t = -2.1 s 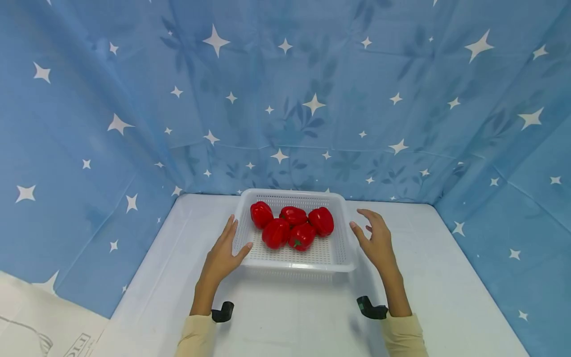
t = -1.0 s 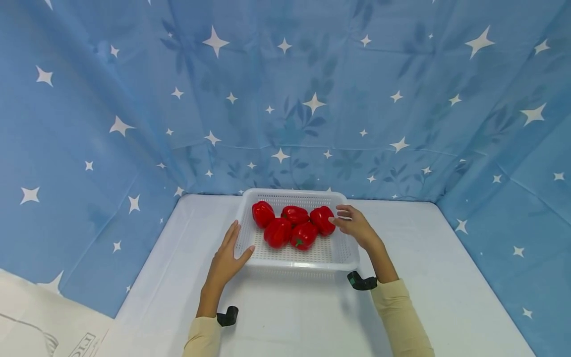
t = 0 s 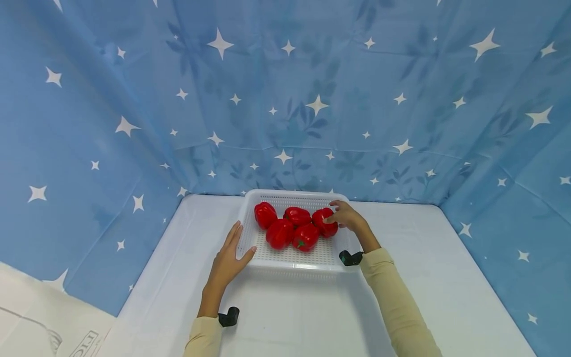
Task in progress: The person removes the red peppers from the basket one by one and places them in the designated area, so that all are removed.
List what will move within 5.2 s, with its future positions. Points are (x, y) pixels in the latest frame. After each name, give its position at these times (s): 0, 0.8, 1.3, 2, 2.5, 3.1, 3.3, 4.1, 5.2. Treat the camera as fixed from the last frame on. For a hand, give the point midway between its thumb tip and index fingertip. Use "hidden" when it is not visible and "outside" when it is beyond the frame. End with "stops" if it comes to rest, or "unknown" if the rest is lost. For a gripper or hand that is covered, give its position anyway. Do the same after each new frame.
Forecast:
red bell pepper: (325, 222) (324, 222) (323, 222) (324, 222) (325, 223) (325, 223) (325, 223) (324, 220) (336, 207)
right hand: (332, 214) (327, 217) (326, 219) (327, 219) (328, 218) (327, 219) (327, 220) (327, 215) (342, 205)

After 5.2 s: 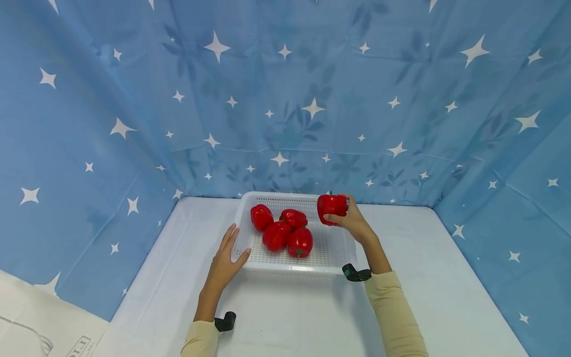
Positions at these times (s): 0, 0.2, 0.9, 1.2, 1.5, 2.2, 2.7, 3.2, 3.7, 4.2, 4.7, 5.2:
red bell pepper: (332, 209) (340, 202) (360, 202) (365, 207) (369, 213) (374, 225) (373, 228) stops
right hand: (338, 207) (347, 201) (365, 202) (370, 208) (375, 214) (380, 227) (378, 229) (377, 229) (376, 231) (376, 231) (379, 231) (385, 228)

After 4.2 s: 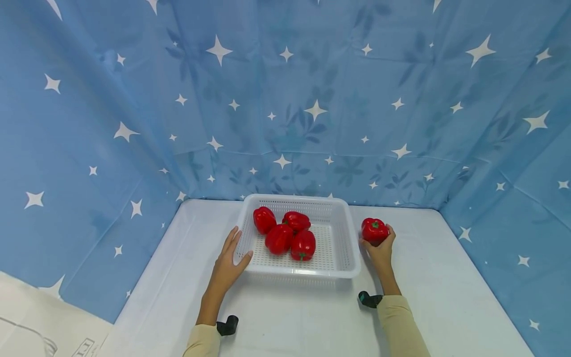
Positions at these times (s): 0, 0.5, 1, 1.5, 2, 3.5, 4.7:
right hand: (380, 234) (383, 234) (389, 231) (393, 219) (369, 208) (320, 227) (309, 240)

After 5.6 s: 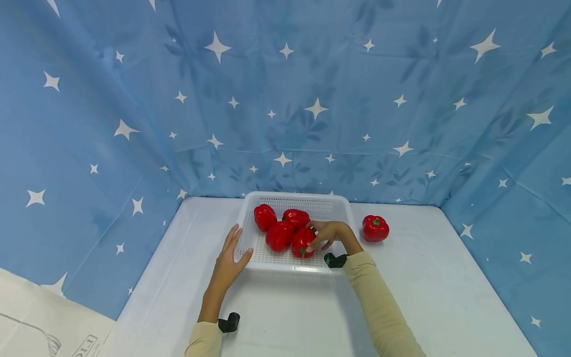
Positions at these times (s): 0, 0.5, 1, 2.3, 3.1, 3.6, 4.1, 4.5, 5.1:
red bell pepper: (304, 243) (305, 243) (306, 240) (315, 227) (321, 216) (334, 205) (341, 205) (355, 199) (391, 196)
right hand: (310, 240) (310, 240) (312, 239) (319, 225) (326, 213) (343, 201) (350, 200) (365, 194) (403, 191)

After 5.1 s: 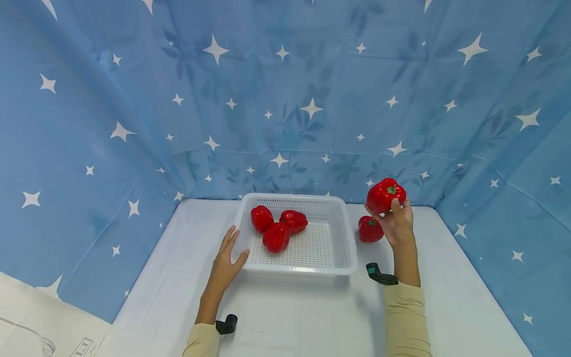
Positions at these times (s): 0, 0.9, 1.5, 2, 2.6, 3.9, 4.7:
red bell pepper: (385, 196) (409, 215) (405, 230) (401, 233) (399, 233) stops
right hand: (398, 191) (418, 208) (416, 224) (412, 226) (409, 227) stops

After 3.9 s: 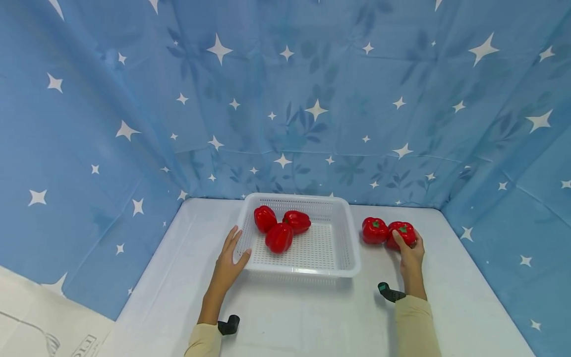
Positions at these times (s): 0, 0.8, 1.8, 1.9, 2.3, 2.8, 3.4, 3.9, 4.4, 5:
right hand: (412, 230) (412, 229) (416, 233) (416, 232) (418, 233) (427, 225) (406, 210) (372, 204) (342, 204) (321, 210)

